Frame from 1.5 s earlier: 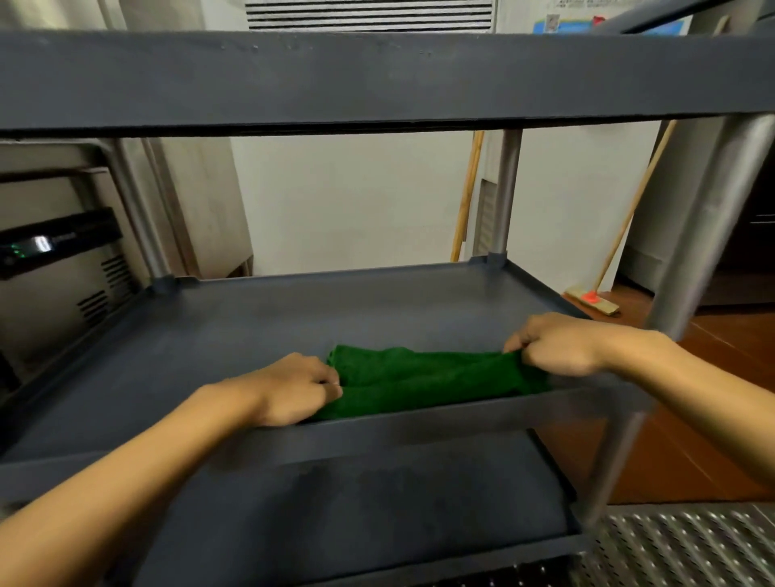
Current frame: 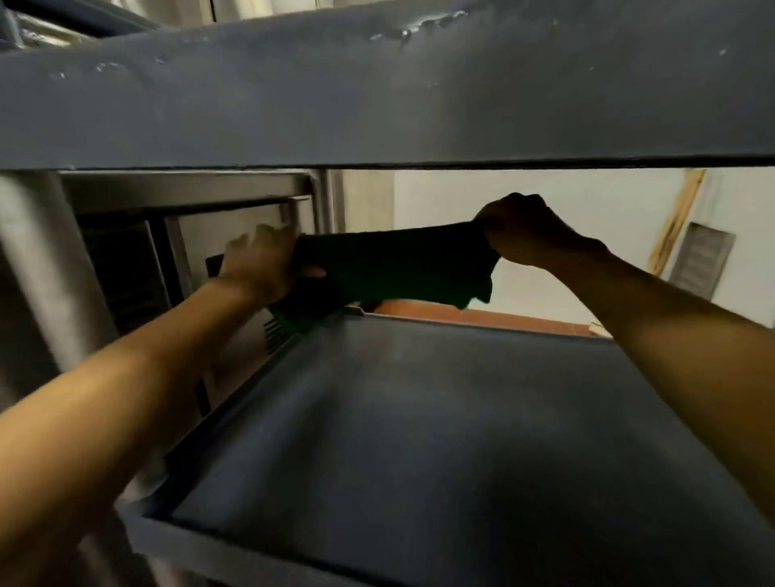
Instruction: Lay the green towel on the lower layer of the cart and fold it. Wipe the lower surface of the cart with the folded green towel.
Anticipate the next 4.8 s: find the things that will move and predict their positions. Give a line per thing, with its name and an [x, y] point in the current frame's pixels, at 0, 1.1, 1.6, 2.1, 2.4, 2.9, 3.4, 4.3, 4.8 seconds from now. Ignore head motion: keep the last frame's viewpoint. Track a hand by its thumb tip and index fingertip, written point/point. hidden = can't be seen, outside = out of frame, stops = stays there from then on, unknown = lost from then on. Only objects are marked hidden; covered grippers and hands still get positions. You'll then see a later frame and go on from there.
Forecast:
green towel: [387, 269] [372, 349] [361, 363] [349, 392] [343, 420] [343, 444] [356, 466] [564, 513] outside
left hand: [319, 269]/[292, 239] [316, 377]/[313, 368] [297, 396]/[301, 385] [278, 428]/[284, 418] [261, 461]/[270, 444] [270, 487]/[255, 476] [278, 483]/[266, 479] [602, 571]/[554, 567] outside
right hand: [488, 225]/[483, 237] [446, 370]/[425, 356] [449, 386]/[423, 375] [458, 422]/[423, 408] [471, 451]/[427, 436] [475, 480]/[426, 459] [481, 521]/[424, 496] [745, 552]/[667, 536] outside

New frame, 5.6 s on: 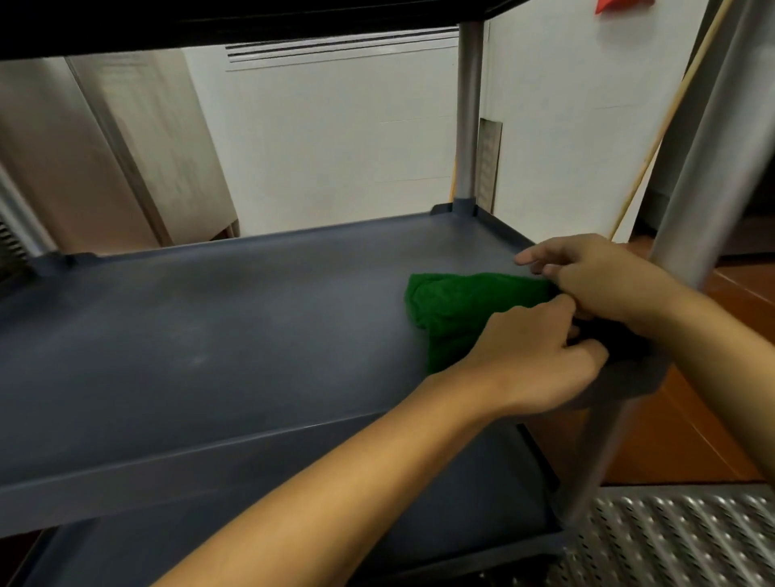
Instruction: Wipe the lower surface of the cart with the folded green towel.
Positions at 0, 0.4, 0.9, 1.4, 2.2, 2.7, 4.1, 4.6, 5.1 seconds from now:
green towel: [470, 309] [533, 327] [437, 308] [309, 311] [270, 231] [253, 227] hidden outside [5, 416]
left hand: [600, 338]/[583, 333] [514, 330]/[523, 298] [38, 342]/[45, 312] [18, 378]/[39, 353] [29, 332]/[38, 304] [53, 346]/[50, 344] outside outside outside
right hand: [553, 273]/[515, 262] [510, 278]/[503, 271] [402, 334]/[471, 249] [301, 325]/[313, 272] [267, 232]/[285, 217] [250, 232]/[263, 217] [5, 296]/outside outside [84, 450]/[27, 425]

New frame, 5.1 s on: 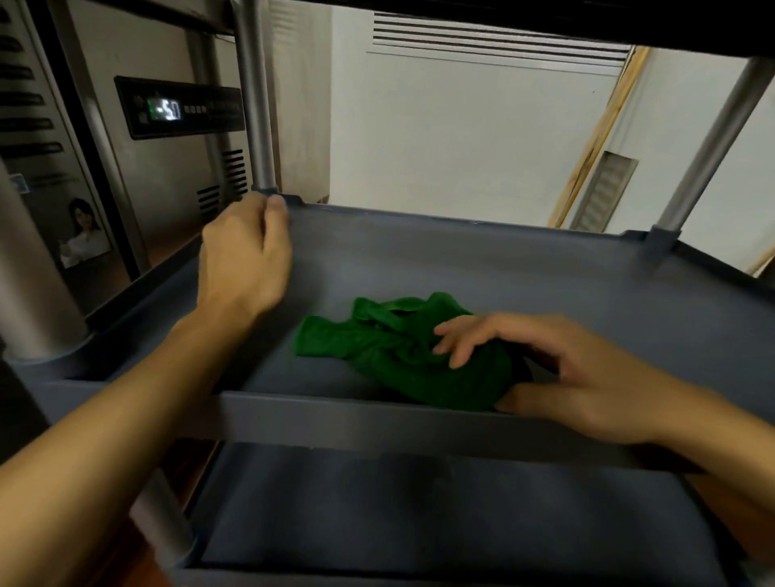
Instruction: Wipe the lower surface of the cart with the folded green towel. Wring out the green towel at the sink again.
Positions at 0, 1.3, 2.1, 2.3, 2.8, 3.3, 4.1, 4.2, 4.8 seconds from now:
green towel: [412, 349] [412, 266] outside hidden hidden hidden hidden hidden hidden
left hand: [275, 195]/[281, 223] [380, 267]/[373, 261] unknown
right hand: [495, 404]/[457, 365] [443, 235]/[435, 228] outside unknown

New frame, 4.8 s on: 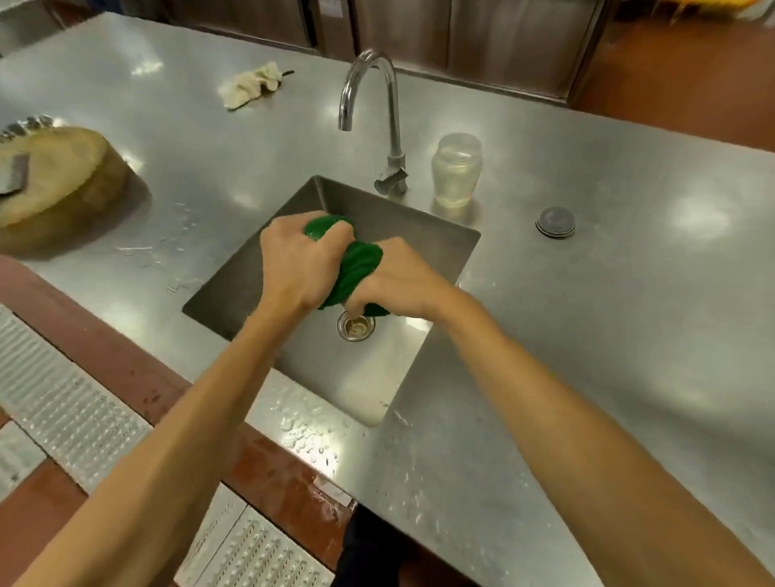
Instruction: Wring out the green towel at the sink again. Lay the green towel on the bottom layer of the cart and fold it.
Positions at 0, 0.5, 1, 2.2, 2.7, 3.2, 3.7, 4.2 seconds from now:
green towel: [349, 264] [315, 239] [327, 219] [352, 189] [325, 173] [339, 199] [441, 253] outside
left hand: [344, 229]/[329, 256] [290, 212]/[327, 232] [337, 228]/[326, 213] [360, 187]/[372, 162] [347, 176]/[340, 154] [346, 171]/[349, 168] [434, 209]/[450, 201] outside
right hand: [349, 313]/[362, 298] [329, 259]/[347, 242] [329, 269]/[342, 251] [327, 243]/[332, 231] [311, 232]/[325, 223] [327, 213]/[348, 209] [432, 284]/[478, 282] outside

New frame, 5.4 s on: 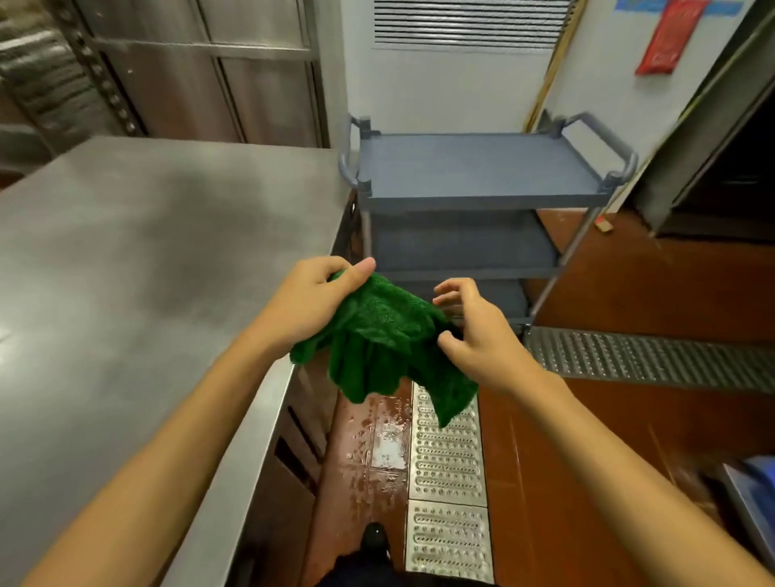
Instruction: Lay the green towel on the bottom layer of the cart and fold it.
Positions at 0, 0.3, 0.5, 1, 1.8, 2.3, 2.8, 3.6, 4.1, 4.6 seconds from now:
green towel: [381, 339] [381, 287] [391, 274] [482, 251] [503, 229] [460, 228] [438, 255] [427, 308] [423, 298] [405, 268]
left hand: [376, 261]/[356, 300] [393, 222]/[401, 252] [395, 209]/[402, 238] [478, 267]/[463, 200] [462, 221]/[464, 217] [427, 219]/[424, 216] [408, 258]/[407, 255] [402, 298]/[411, 302] [403, 288]/[405, 286] [389, 275]/[388, 272]
right hand: [443, 332]/[436, 297] [410, 327]/[409, 295] [420, 291]/[421, 284] [519, 211]/[519, 217] [529, 217]/[540, 227] [497, 229]/[506, 229] [462, 250]/[467, 255] [443, 295]/[442, 297] unknown

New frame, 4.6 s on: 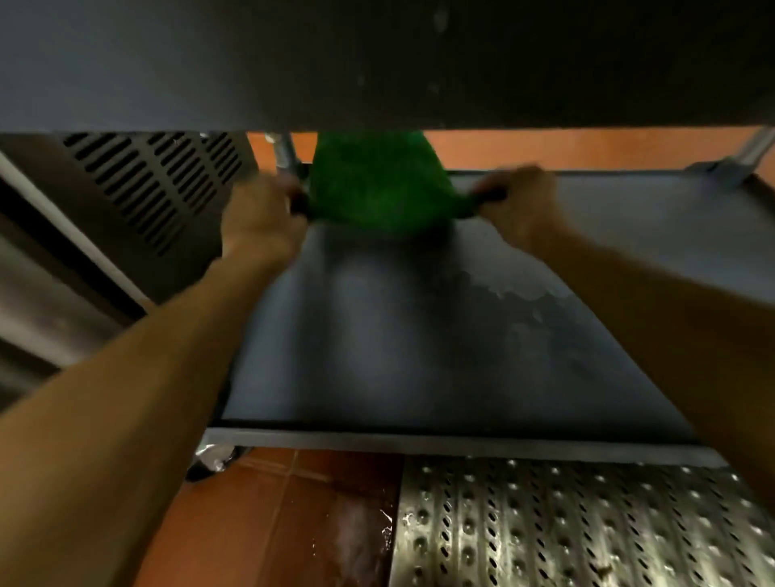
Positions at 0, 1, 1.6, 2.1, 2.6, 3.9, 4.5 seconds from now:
green towel: [378, 184] [386, 237] [401, 283] [413, 334] [425, 370] [428, 367] [425, 349]
left hand: [305, 209]/[305, 200] [314, 298]/[307, 299] [338, 343]/[329, 353] [341, 403]/[321, 430] [335, 421]/[305, 448] [385, 444]/[385, 423] [367, 395]/[362, 386]
right hand: [466, 210]/[464, 200] [498, 284]/[474, 255] [528, 340]/[492, 310] [557, 384]/[518, 374] [570, 401]/[622, 434] [527, 429]/[496, 397] [518, 371]/[510, 362]

